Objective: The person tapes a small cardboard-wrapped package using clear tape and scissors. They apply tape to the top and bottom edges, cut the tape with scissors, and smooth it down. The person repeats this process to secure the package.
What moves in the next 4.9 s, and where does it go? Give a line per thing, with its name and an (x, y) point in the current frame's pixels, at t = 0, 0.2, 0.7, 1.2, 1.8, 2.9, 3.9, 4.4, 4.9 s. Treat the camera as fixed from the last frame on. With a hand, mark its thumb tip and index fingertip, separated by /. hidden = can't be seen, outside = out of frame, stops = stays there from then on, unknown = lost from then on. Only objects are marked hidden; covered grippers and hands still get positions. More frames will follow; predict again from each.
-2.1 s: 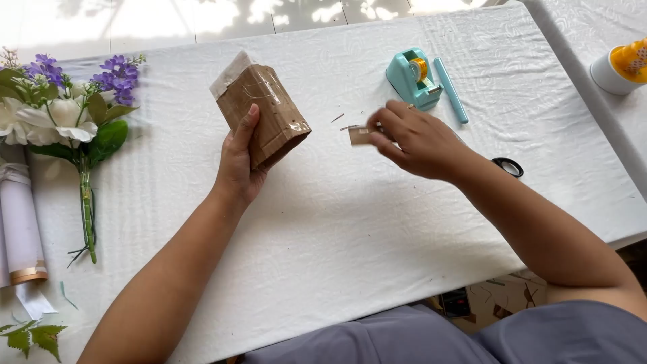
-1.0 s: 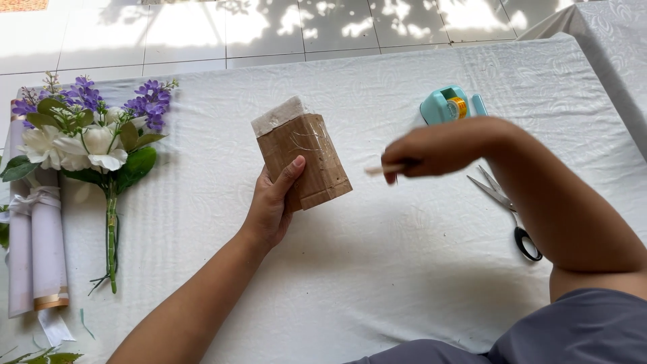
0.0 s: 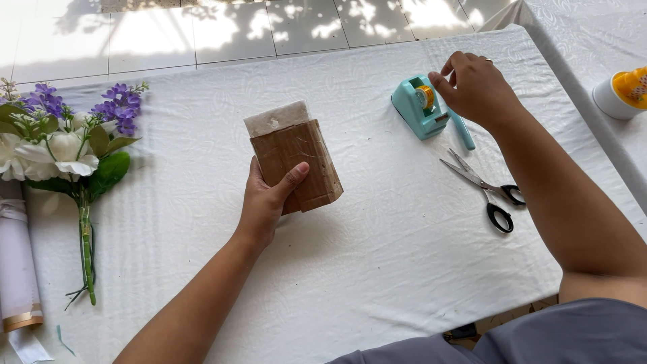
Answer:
cardboard-wrapped white foam block: (294, 159) (294, 159) (294, 159) (294, 161) (296, 159) (357, 292) (341, 259) (351, 248) (322, 247)
yellow roll of clear tape: (425, 97) (423, 94) (424, 92) (424, 84) (447, 91) (372, 244) (368, 227) (380, 189) (355, 205)
clear plastic tape spool: hidden hidden hidden hidden (441, 92) (365, 248) (362, 231) (375, 188) (351, 206)
left hand: (303, 166)/(286, 149) (304, 168)/(287, 148) (305, 168)/(287, 150) (306, 169)/(287, 152) (308, 167)/(288, 149) (363, 299)/(362, 272) (353, 274)/(354, 229) (361, 276)/(333, 221) (330, 262)/(322, 213)
right hand: (432, 77)/(446, 80) (419, 94)/(435, 96) (424, 91)/(437, 96) (419, 81)/(438, 87) (447, 82)/(462, 87) (371, 275)/(356, 237) (372, 248)/(354, 219) (389, 195)/(377, 170) (360, 206)/(351, 190)

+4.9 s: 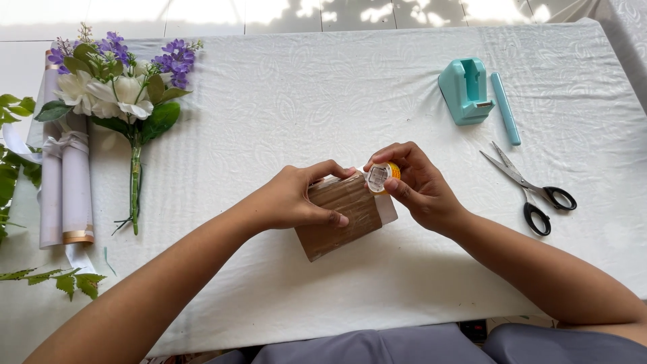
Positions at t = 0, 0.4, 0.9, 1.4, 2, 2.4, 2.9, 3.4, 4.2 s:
yellow roll of clear tape: (382, 177) (381, 170) (377, 171) (359, 187) (354, 183) (356, 177) stops
clear plastic tape spool: (378, 178) (377, 170) (372, 172) (353, 188) (348, 183) (350, 177) stops
left hand: (350, 227)/(348, 181) (343, 208)/(347, 174) (342, 208)/(340, 176) (336, 199)/(334, 177) (332, 200)/(341, 202) (336, 197)/(340, 198) (340, 196)/(327, 176) (341, 201)/(344, 197) (344, 203)/(353, 194)
right hand: (387, 178)/(380, 162) (385, 168)/(376, 154) (379, 165)/(368, 154) (353, 194)/(345, 175) (345, 193)/(342, 173) (348, 186)/(344, 169) (352, 182)/(347, 166) (352, 179)/(347, 165) (353, 175)/(343, 166)

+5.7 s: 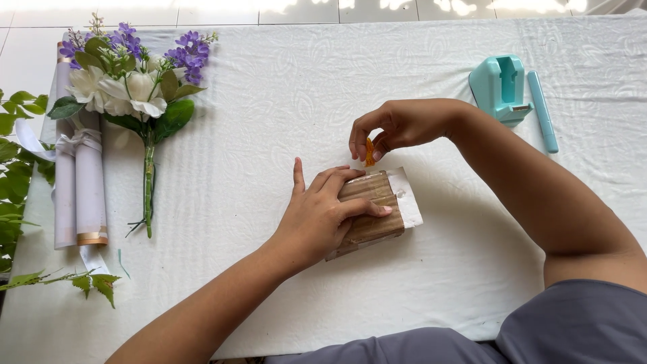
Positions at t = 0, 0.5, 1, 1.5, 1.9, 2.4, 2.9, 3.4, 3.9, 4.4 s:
cardboard-wrapped white foam block: (370, 210) (372, 212) (383, 218) (409, 218) (331, 145) (352, 148) (340, 198) (369, 162) (396, 162) (396, 153)
yellow roll of clear tape: (369, 152) (372, 159) (386, 162) (419, 143) (402, 129) (426, 125) (486, 150) (460, 157) (463, 165) (455, 169)
clear plastic tape spool: hidden hidden hidden hidden hidden (425, 134) (482, 164) (459, 169) (459, 181) (462, 197)
left hand: (363, 219)/(385, 212) (383, 267)/(385, 214) (371, 254)/(393, 225) (412, 271)/(410, 247) (335, 176)/(301, 128) (355, 175)/(328, 127) (283, 238)/(312, 136) (373, 189)/(347, 139) (410, 210)/(385, 153) (412, 206)/(395, 151)
right hand: (373, 157)/(358, 159) (378, 166)/(369, 169) (385, 174)/(379, 172) (435, 151)/(398, 156) (401, 127)/(381, 116) (419, 113)/(399, 122) (474, 138)/(455, 172) (452, 151)/(438, 156) (444, 152)/(436, 177) (445, 182)/(450, 204)

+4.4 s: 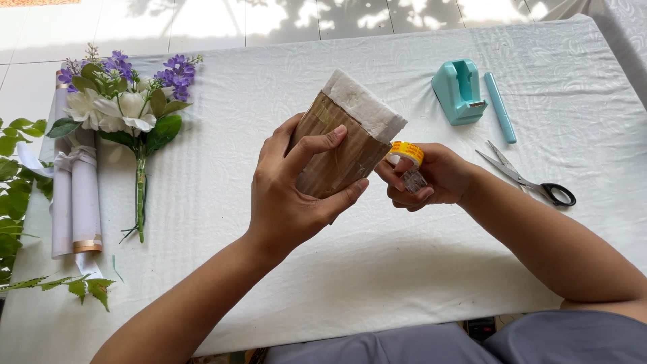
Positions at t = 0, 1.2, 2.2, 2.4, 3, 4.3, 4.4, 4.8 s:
cardboard-wrapped white foam block: (344, 140) (359, 154) (345, 172) (346, 174) (346, 176) (339, 183) stops
yellow roll of clear tape: (404, 155) (396, 196) (371, 203) (371, 203) (376, 206) (342, 144) stops
clear plastic tape spool: (413, 180) (394, 208) hidden hidden hidden (425, 193) stops
left hand: (364, 186)/(341, 138) (357, 188)/(372, 157) (347, 206)/(353, 173) (349, 204)/(354, 176) (347, 203)/(354, 175) (347, 209)/(338, 154) (346, 206)/(342, 160) (342, 206)/(345, 164)
right hand: (398, 168)/(405, 187) (389, 192)/(384, 211) (404, 200)/(432, 185) (387, 191)/(397, 178) (382, 209)/(378, 215) (349, 154)/(338, 144) (352, 154)/(338, 144) (346, 157)/(333, 144)

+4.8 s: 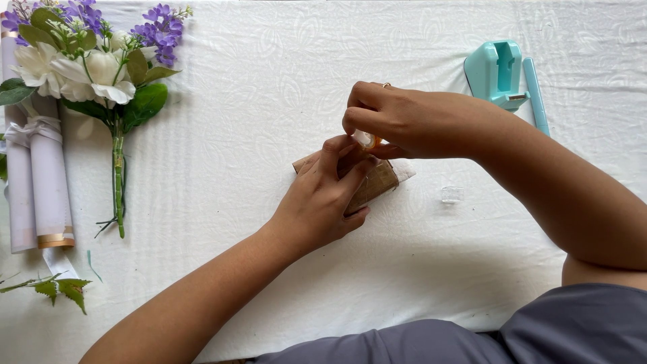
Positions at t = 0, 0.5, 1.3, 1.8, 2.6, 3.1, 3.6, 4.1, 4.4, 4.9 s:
cardboard-wrapped white foam block: (356, 178) (362, 175) (365, 182) (358, 176) (358, 176) (358, 176) (358, 176) (358, 176) (358, 176) (374, 165)
yellow roll of clear tape: (367, 139) (359, 133) (357, 150) (367, 155) (373, 142) (371, 128) (368, 124) (252, 117) (220, 131) (220, 131)
black-handled scissors: hidden hidden (558, 195) (554, 197) (420, 156) (404, 144) (407, 139) (464, 123) (470, 147) (452, 138)
left hand: (359, 207)/(369, 161) (382, 201)/(375, 168) (354, 177)/(378, 167) (365, 172)/(377, 156) (371, 154)/(388, 146) (372, 141)/(382, 114) (369, 136)/(374, 110) (261, 121)/(252, 102) (304, 168)/(300, 127) (362, 216)/(357, 128)
right hand: (370, 153)/(357, 137) (364, 147)/(340, 116) (570, 233)/(583, 204) (575, 234)/(551, 187) (451, 178)/(424, 155) (436, 156)/(414, 140) (431, 149)/(425, 140) (463, 153)/(474, 132) (460, 182)/(476, 148) (455, 178)/(468, 154)

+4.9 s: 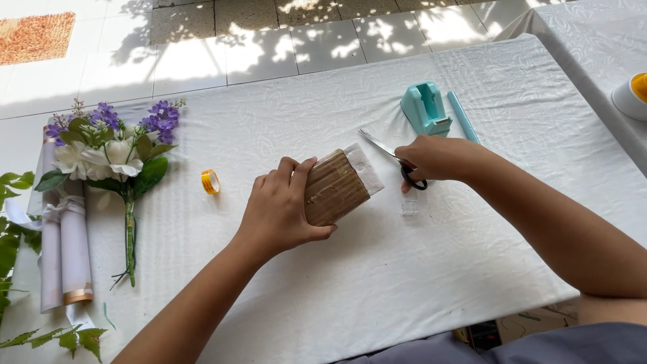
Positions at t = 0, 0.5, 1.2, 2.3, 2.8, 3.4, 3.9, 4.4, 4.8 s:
cardboard-wrapped white foam block: (332, 188) (363, 186) (371, 205) (344, 150) (349, 130) (321, 106) (324, 101) (312, 102) (328, 110)
black-handled scissors: (397, 159) (360, 138) stops
left hand: (329, 231)/(312, 161) (362, 230)/(336, 155) (373, 259)/(340, 165) (350, 151)/(331, 135) (354, 127)/(334, 113) (308, 88)/(319, 95) (301, 83)/(324, 87) (282, 89)/(315, 84) (301, 98)/(328, 83)
right hand: (408, 191)/(416, 170) (376, 197)/(379, 129) (378, 206)/(365, 151) (386, 103)/(363, 92) (370, 96)/(358, 90) (394, 59)/(358, 71) (402, 113)/(388, 97) (373, 110)/(370, 114) (379, 114)/(386, 127)

